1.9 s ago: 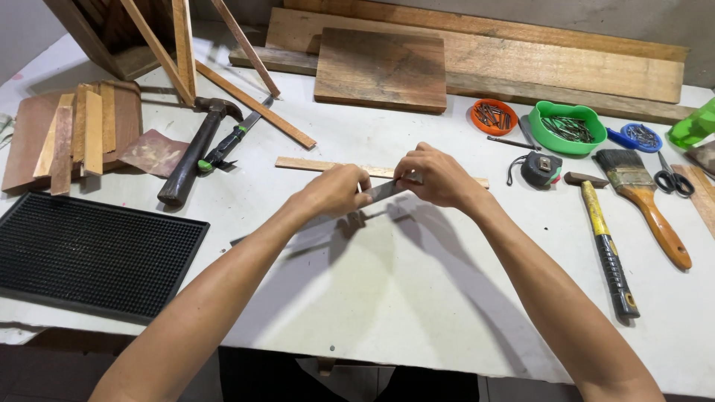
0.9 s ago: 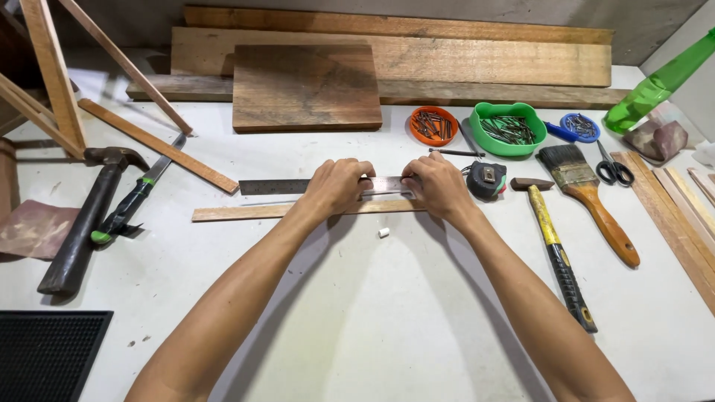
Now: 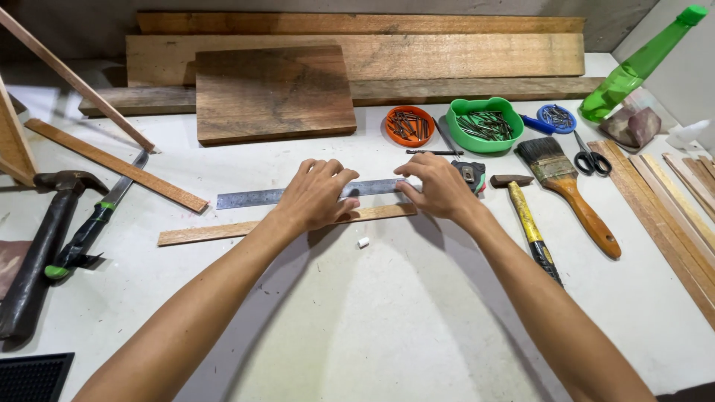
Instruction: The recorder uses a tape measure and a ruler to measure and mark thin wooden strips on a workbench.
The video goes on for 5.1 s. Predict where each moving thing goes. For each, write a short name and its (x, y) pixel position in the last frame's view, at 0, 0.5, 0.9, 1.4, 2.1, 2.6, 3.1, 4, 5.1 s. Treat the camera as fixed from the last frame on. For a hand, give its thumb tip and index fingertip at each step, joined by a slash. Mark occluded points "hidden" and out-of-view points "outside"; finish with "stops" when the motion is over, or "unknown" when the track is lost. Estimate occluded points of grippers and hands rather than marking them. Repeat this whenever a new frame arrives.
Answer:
black and green tape measure: (470, 176) (470, 176) (473, 178) (489, 165) (388, 187) (264, 219) (273, 217) (339, 210) (264, 224)
left hand: (358, 202)/(353, 178) (456, 197)/(449, 148) (478, 205)/(464, 161) (495, 193)/(482, 152) (398, 208)/(381, 179) (285, 241)/(268, 205) (291, 238)/(278, 208) (360, 216)/(353, 216) (286, 226)/(279, 230)
right hand: (399, 185)/(399, 175) (489, 166)/(488, 157) (489, 178)/(486, 164) (505, 166)/(500, 151) (406, 182)/(395, 165) (284, 212)/(277, 197) (295, 213)/(302, 202) (412, 205)/(409, 203) (396, 208)/(391, 206)

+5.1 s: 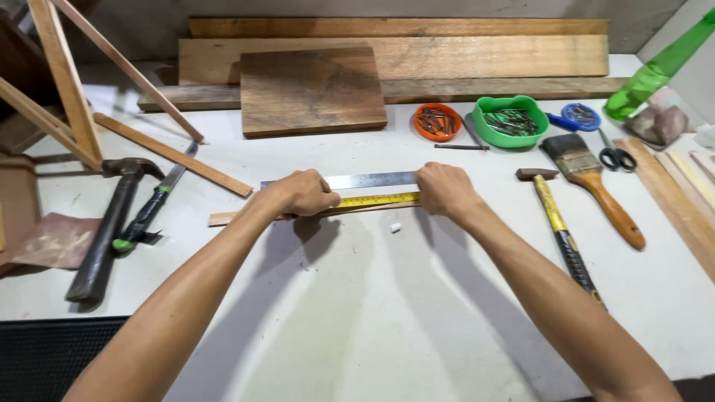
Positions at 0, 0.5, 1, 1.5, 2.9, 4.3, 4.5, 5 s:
black and green tape measure: (313, 201) (319, 203) (261, 205) (229, 207) (190, 209) (177, 204) stops
small white chalk piece: (395, 228) (395, 228) (395, 228) (395, 228) (395, 228) (395, 228) (395, 228) (396, 205)
left hand: (335, 200)/(327, 206) (344, 199)/(329, 210) (277, 210)/(273, 206) (243, 209)/(241, 209) (196, 198)/(188, 206) (371, 216)/(363, 201) (378, 230)/(369, 219) (399, 217)/(393, 206)
right hand: (434, 191)/(429, 190) (351, 205)/(356, 201) (350, 206)/(358, 201) (339, 202)/(347, 197) (251, 207)/(259, 204) (400, 211)/(399, 207) (402, 233)/(400, 225) (405, 209)/(405, 204)

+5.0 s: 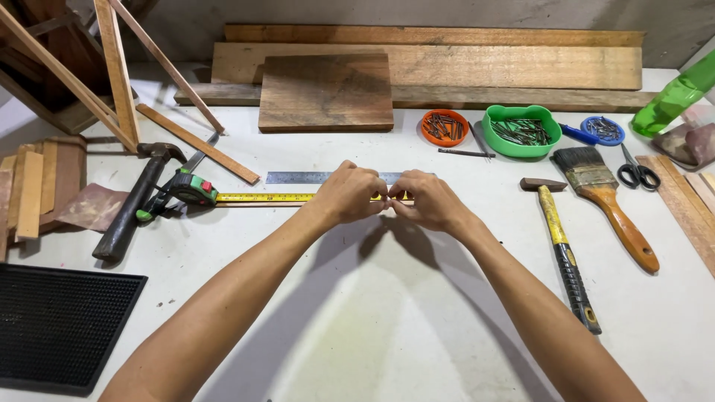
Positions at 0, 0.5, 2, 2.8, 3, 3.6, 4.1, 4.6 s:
small white chalk piece: (388, 201) (384, 199) (319, 183) (323, 200) hidden hidden hidden hidden
left hand: (386, 211)/(381, 200) (374, 199)/(374, 198) (315, 187)/(315, 183) (315, 199)/(315, 201) (290, 190)/(292, 190) (203, 186)/(203, 193) (245, 198)/(243, 201) (244, 201)/(238, 207)
right hand: (392, 203)/(394, 199) (394, 204)/(391, 202) (324, 190)/(324, 185) (328, 201)/(326, 199) (316, 196)/(313, 190) (246, 196)/(236, 194) (266, 205)/(270, 199) (263, 205)/(267, 202)

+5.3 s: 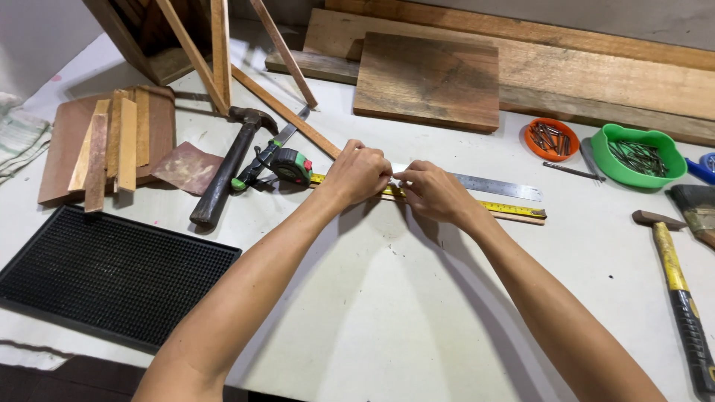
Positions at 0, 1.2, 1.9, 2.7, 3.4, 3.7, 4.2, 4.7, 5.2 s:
black and green tape measure: (292, 168) (294, 179) (332, 167) (312, 166) (334, 166) (298, 163) (330, 180) (405, 186) (452, 138)
left hand: (387, 177)/(386, 177) (297, 193)/(294, 172) (348, 176)/(351, 150) (329, 176)/(330, 158) (355, 175)/(353, 159) (316, 172)/(315, 148) (343, 191)/(342, 155) (418, 199)/(415, 171) (468, 147)/(462, 120)
right hand: (407, 191)/(396, 179) (347, 185)/(354, 184) (397, 165)/(412, 170) (462, 167)/(470, 170) (410, 168)/(422, 167) (396, 161)/(404, 163) (353, 183)/(347, 169) (426, 191)/(422, 173) (479, 154)/(475, 122)

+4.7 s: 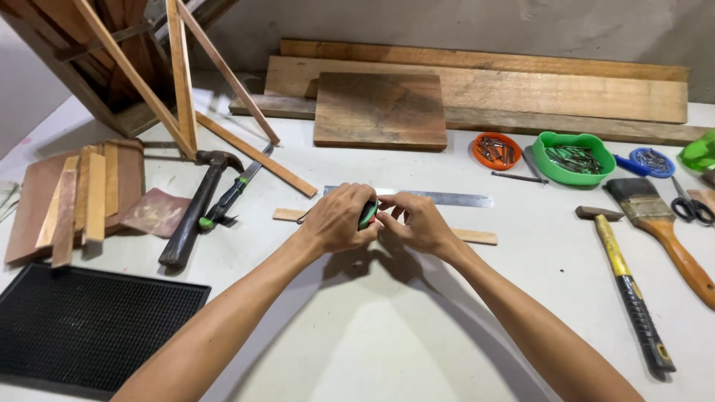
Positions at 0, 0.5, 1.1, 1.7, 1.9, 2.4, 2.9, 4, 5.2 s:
steel ruler: (409, 197) (409, 197) (409, 197) (409, 197) (409, 197) (408, 202) (412, 201) (403, 204) (273, 235)
black and green tape measure: (365, 213) (408, 165) (407, 171) (400, 168) stops
left hand: (374, 224)/(369, 199) (420, 173)/(411, 150) (419, 181)/(410, 160) (366, 198)/(360, 190) (359, 197)/(355, 193) (357, 201)/(355, 195) (357, 202)/(361, 194) (471, 214)/(473, 199) (306, 200)/(312, 178)
right hand: (381, 216)/(377, 200) (430, 178)/(423, 150) (426, 183)/(422, 163) (379, 206)/(379, 197) (381, 205)/(382, 194) (381, 207)/(383, 190) (385, 206)/(387, 195) (493, 216)/(501, 198) (330, 179)/(331, 170)

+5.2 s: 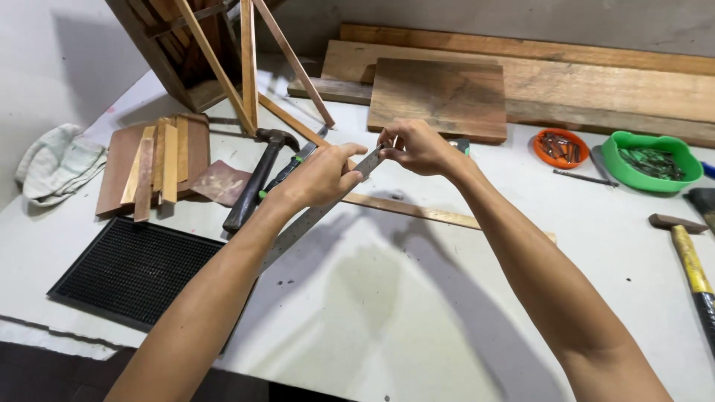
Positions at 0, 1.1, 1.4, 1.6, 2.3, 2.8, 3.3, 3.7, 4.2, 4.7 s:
steel ruler: (322, 208) (351, 267) (349, 269) (350, 270) (353, 272) (352, 271) (413, 287) (415, 288) (414, 287) (437, 291)
small white chalk piece: (397, 195) (375, 191) (373, 201) (373, 204) (378, 197) (398, 183) (437, 205) (438, 207) (431, 220) (522, 192)
left hand: (358, 175)/(364, 153) (362, 205)/(356, 179) (361, 205)/(354, 179) (361, 206)/(353, 179) (363, 206)/(356, 179) (369, 207)/(367, 178) (425, 220)/(417, 191) (427, 221)/(418, 193) (424, 219)/(413, 192) (451, 221)/(440, 190)
right hand: (380, 157)/(382, 147) (375, 190)/(372, 184) (376, 199)/(374, 197) (376, 204)/(376, 200) (378, 196)/(379, 192) (402, 184)/(401, 180) (443, 202)/(443, 200) (442, 206)/(443, 202) (436, 220)/(433, 218) (528, 192)/(523, 186)

